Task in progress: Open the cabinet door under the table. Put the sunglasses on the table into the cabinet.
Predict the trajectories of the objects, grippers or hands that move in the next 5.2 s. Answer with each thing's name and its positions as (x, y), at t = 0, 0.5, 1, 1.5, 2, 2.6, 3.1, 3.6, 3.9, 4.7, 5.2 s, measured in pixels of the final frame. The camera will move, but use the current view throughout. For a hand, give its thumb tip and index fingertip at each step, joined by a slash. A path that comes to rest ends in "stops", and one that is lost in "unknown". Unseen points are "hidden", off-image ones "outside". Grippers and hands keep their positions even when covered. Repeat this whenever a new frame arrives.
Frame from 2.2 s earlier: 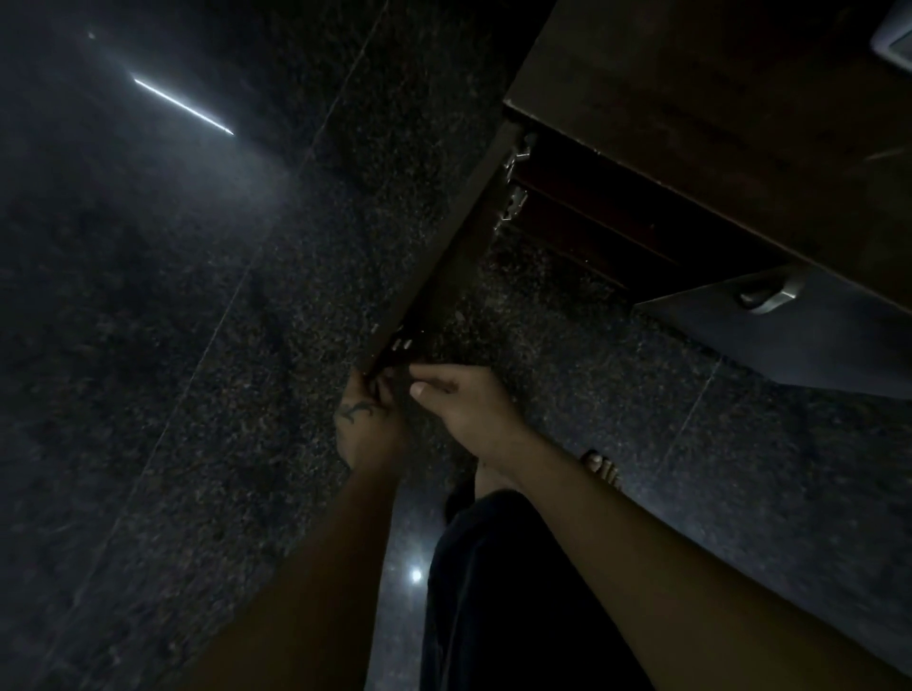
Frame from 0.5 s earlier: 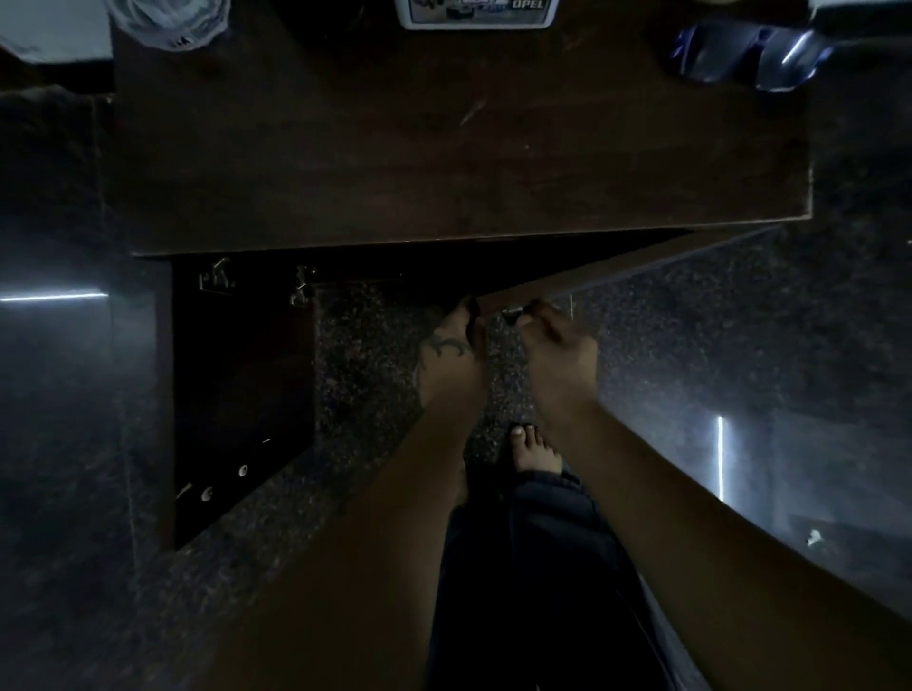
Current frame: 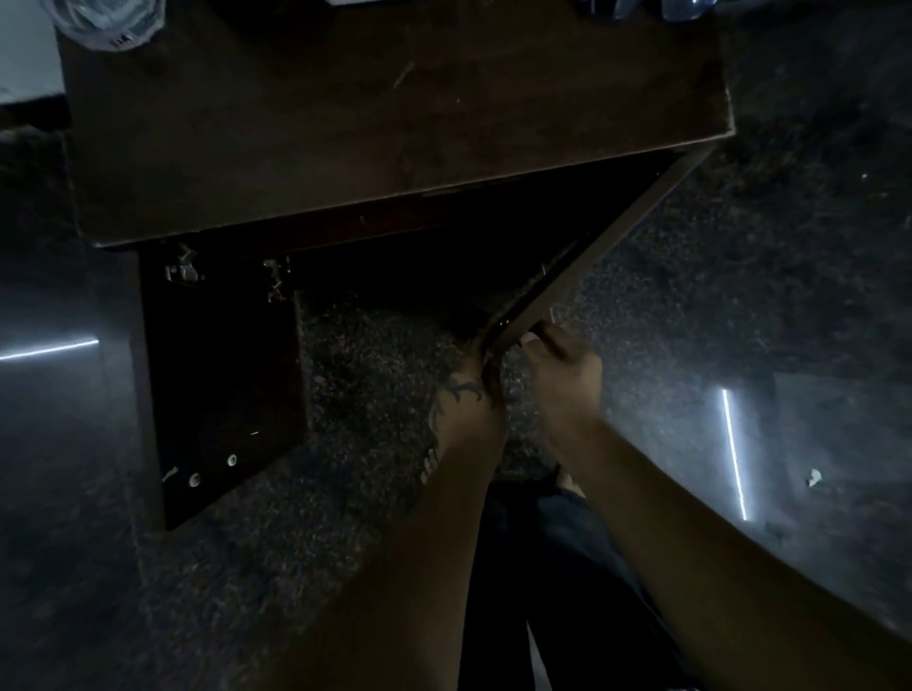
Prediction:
dark wooden cabinet door with metal handle: (587, 256) (608, 277) (625, 278) (623, 306) (675, 275) stops
blue-framed sunglasses: (648, 9) (648, 9) (648, 9) (648, 9) (648, 9) (645, 2) (619, 84) (565, 276) (507, 250) (497, 197) (478, 193)
left hand: (490, 367)/(473, 346) (598, 449)/(571, 431) unknown
right hand: (530, 333)/(524, 317) (632, 378)/(625, 391) (720, 385)/(707, 379) (754, 387)/(743, 364) (743, 131)/(756, 97) outside (675, 74)/(693, 60) (613, 282)/(633, 249) (538, 255)/(557, 231) (518, 198)/(518, 174) (521, 262)/(536, 230)

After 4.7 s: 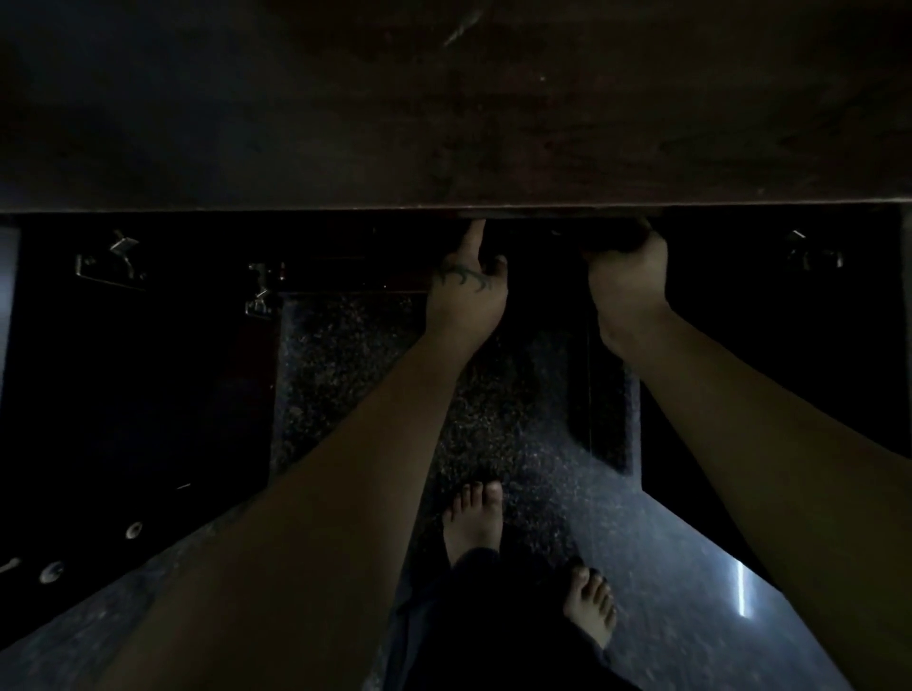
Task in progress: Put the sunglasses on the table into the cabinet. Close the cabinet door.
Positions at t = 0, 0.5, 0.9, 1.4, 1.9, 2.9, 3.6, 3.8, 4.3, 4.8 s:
dark wooden cabinet door with metal handle: (135, 392) (135, 392) (135, 392) (135, 392) (149, 385) (252, 333) (277, 289) (284, 274) (287, 265) (287, 265)
blue-framed sunglasses: (559, 232) (538, 222) stops
left hand: (502, 254)/(480, 212) (467, 351)/(439, 294) (339, 498)/(311, 436) (81, 677)/(112, 651) (25, 670)/(26, 614) (349, 484)/(349, 450) (405, 364)/(387, 297) (415, 335)/(392, 260) (440, 374)/(430, 303) (566, 498)/(566, 445)
right hand: (587, 239)/(593, 206) (582, 329)/(608, 286) (455, 443)/(479, 379) (143, 560)/(177, 492) (65, 591)/(119, 534) (343, 418)/(357, 435) (423, 301)/(443, 278) (427, 290)/(453, 247) (439, 309)/(476, 260) (614, 501)/(605, 474)

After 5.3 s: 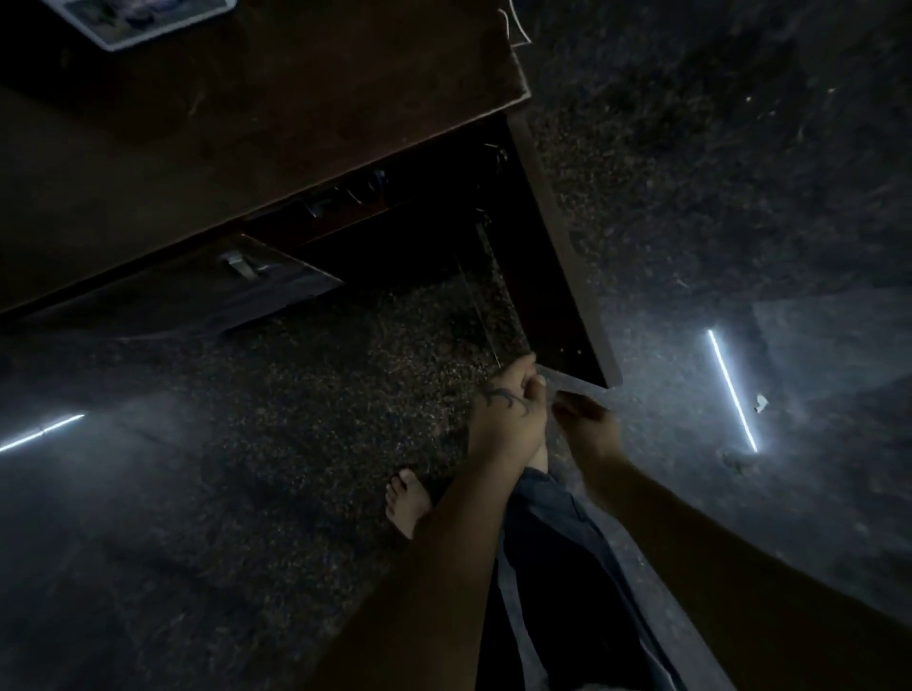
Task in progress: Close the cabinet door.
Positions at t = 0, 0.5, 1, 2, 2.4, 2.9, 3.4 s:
dark wooden cabinet door with metal handle: (544, 256) (542, 253) (518, 261) (468, 223) (456, 209) (450, 200) (441, 197)
left hand: (538, 372)/(534, 350) (581, 379)/(570, 359) (523, 393)/(517, 375) (337, 351)/(332, 334) (300, 307)/(299, 292) (287, 279)/(278, 261) (285, 291)/(277, 261)
right hand: (557, 404)/(542, 403) (603, 363)/(587, 360) (547, 382)/(530, 380) (371, 326)/(379, 325) (343, 299)/(341, 291) (338, 296)/(326, 254) (321, 298)/(318, 242)

